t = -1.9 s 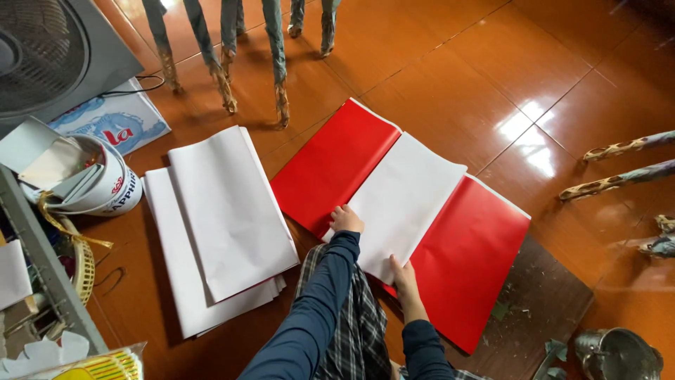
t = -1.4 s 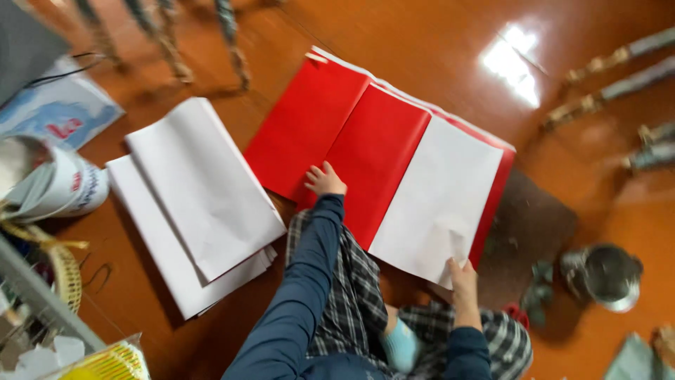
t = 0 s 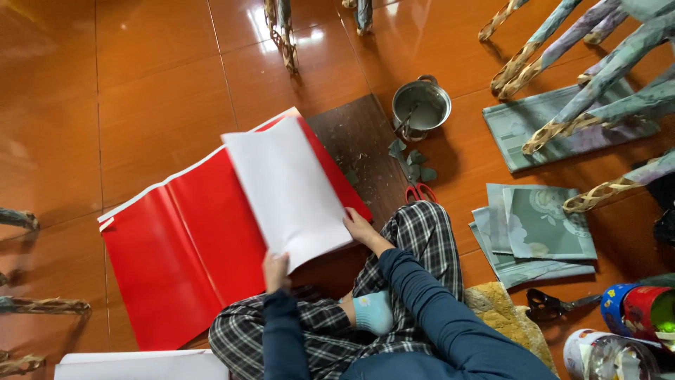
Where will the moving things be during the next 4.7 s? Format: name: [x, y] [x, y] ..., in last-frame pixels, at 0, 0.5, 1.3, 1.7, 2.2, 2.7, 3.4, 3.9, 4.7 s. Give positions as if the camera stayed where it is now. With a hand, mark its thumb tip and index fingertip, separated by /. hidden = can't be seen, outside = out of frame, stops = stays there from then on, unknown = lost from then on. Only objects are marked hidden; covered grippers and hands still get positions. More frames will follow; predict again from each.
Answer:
stack of large red paper sheets with white backs: [216, 227] [216, 227] [227, 219] [226, 218] [225, 232] [238, 229] [244, 231] [260, 217] [273, 210]
single folded red-and-white paper sheet: [287, 192] [240, 272] outside stops
right hand: [342, 216]/[343, 207] [339, 218]/[339, 206] [358, 197]/[364, 196] [352, 197]/[361, 192] [347, 214]/[354, 202] [365, 214]/[371, 195] [369, 214]/[375, 196] [366, 215]/[373, 199] [347, 203]/[352, 196]

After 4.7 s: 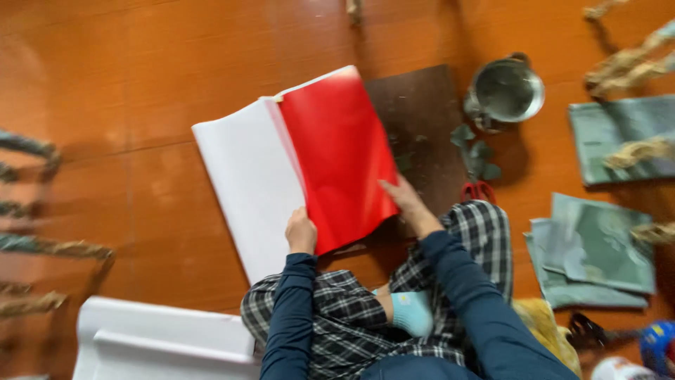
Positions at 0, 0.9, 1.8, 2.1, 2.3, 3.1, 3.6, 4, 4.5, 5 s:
stack of large red paper sheets with white backs: [295, 174] [271, 182] [263, 182] [262, 182] [254, 175] [282, 188] [305, 170] [400, 242] [455, 249] outside
left hand: [306, 219]/[309, 213] [254, 224]/[243, 223] [261, 226]/[243, 230] [259, 226]/[238, 214] [262, 231]/[249, 217] [294, 247]/[292, 248] [282, 240]/[275, 212] [350, 248]/[345, 255] [410, 252]/[398, 230] [566, 329]/[604, 277]
right hand: [376, 180]/[382, 171] [284, 233]/[286, 221] [318, 217]/[313, 217] [315, 224]/[325, 203] [313, 218]/[314, 218] [352, 216]/[363, 208] [364, 213]/[357, 195] [436, 254]/[430, 235] [483, 272]/[478, 248] [636, 328]/[644, 325]

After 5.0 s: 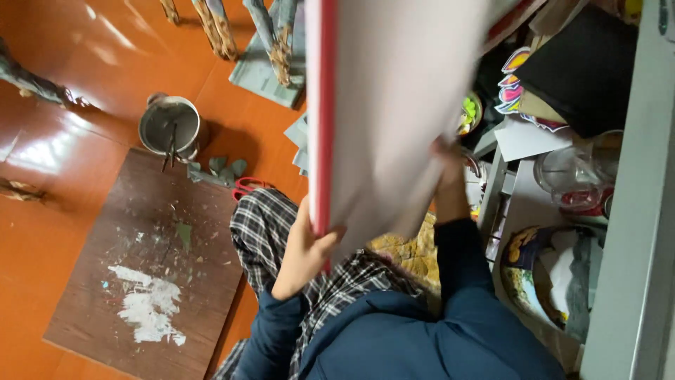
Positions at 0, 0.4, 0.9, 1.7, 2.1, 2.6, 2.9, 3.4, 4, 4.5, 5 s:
stack of large red paper sheets with white backs: [388, 116] [465, 18] [460, 23] [398, 73] hidden hidden hidden hidden hidden hidden hidden
single folded red-and-white paper sheet: hidden hidden hidden outside outside outside outside outside [146, 355] [186, 297] [223, 279]
left hand: [346, 235]/[323, 187] [289, 255]/[289, 233] [237, 366]/[237, 374] [273, 339]/[275, 344] outside outside outside outside outside outside [221, 365]/[200, 364]
right hand: [433, 151]/[439, 142] [513, 23]/[504, 20] [496, 30]/[512, 24] [355, 120]/[350, 98] [241, 257]/[227, 252] [259, 196]/[269, 184] [233, 219]/[243, 213] [229, 223]/[236, 219] [194, 283]/[197, 310] [223, 277]/[222, 268] [233, 334]/[238, 341]

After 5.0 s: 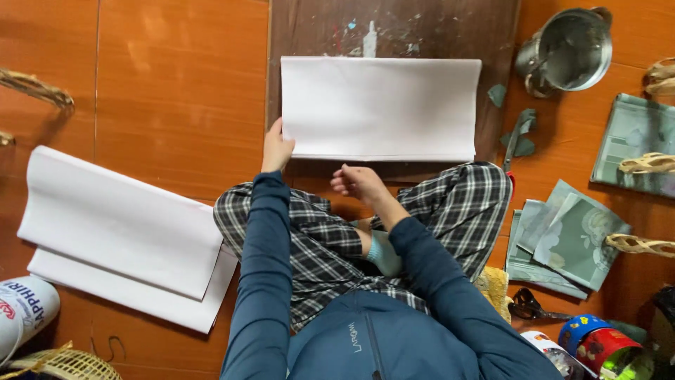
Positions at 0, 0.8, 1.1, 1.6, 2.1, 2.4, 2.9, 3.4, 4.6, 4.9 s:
single folded red-and-white paper sheet: [380, 109] [386, 109] [385, 109] [385, 111] [383, 71] [380, 59] [372, 56] [376, 58] [380, 64] [385, 59]
left hand: [293, 142]/[284, 115] [290, 143]/[287, 131] [282, 140]/[282, 140] [293, 131]/[283, 123] [291, 125]/[286, 122] [285, 137]/[278, 132] [288, 141]/[282, 139] [284, 144]/[281, 142] [288, 146]/[282, 135] [316, 156]/[326, 129]
right hand: [345, 160]/[338, 166] [363, 158]/[357, 134] [365, 152]/[362, 135] [366, 152]/[367, 144] outside outside [447, 99]/[450, 90] [468, 145]/[473, 144] stops

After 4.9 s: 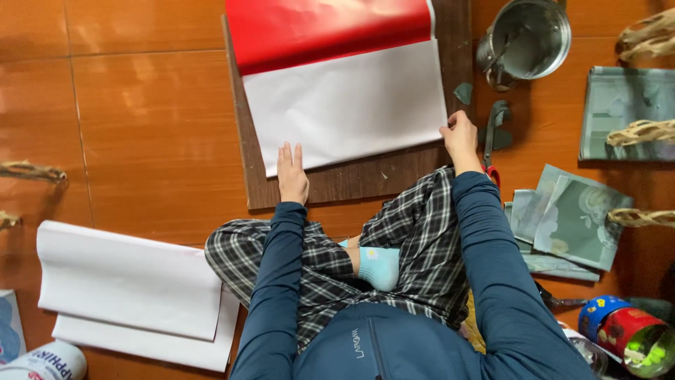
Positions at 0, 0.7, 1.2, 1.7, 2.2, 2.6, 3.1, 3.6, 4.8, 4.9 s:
single folded red-and-white paper sheet: [340, 63] [341, 64] [339, 64] [336, 70] [318, 53] [329, 55] [328, 62] [327, 58] [329, 61] [331, 64]
left hand: [294, 171]/[297, 142] [312, 160]/[300, 142] [269, 161]/[256, 149] [260, 163]/[256, 159] [249, 162]/[250, 160] [261, 157]/[252, 155] [262, 162]/[254, 160] [271, 161]/[274, 137] [285, 173]/[276, 139] [282, 175]/[271, 140]
right hand: [441, 130]/[449, 123] [443, 127]/[448, 121] [441, 126]/[446, 119] [438, 123]/[444, 113] [436, 114]/[441, 105] [439, 120]/[443, 112] [436, 126]/[440, 118] [435, 124]/[440, 115] [325, 183]/[333, 165] [331, 178]/[342, 163]

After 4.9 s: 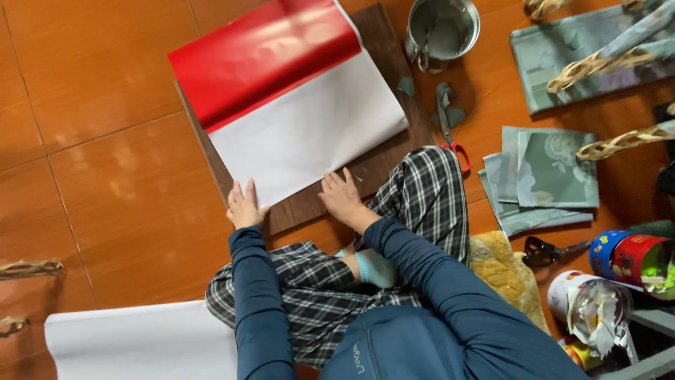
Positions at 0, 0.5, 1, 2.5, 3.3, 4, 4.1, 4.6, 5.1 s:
single folded red-and-white paper sheet: [288, 97] [294, 97] [294, 96] [303, 105] [310, 131] [314, 132] stops
left hand: [271, 208]/[253, 178] [265, 212]/[250, 177] [270, 208]/[252, 175] [278, 233]/[253, 186] [255, 201]/[249, 194] [257, 201]/[253, 201] [257, 203]/[249, 202] [261, 208]/[249, 202] [263, 207]/[251, 203]
right hand: [316, 195]/[322, 179] [321, 199]/[325, 176] [364, 140]/[389, 124] [341, 1]/outside [396, 122]/[390, 122] [403, 128]/[403, 123] [405, 128]/[403, 125] [401, 132]/[404, 125] [404, 127]/[403, 124]

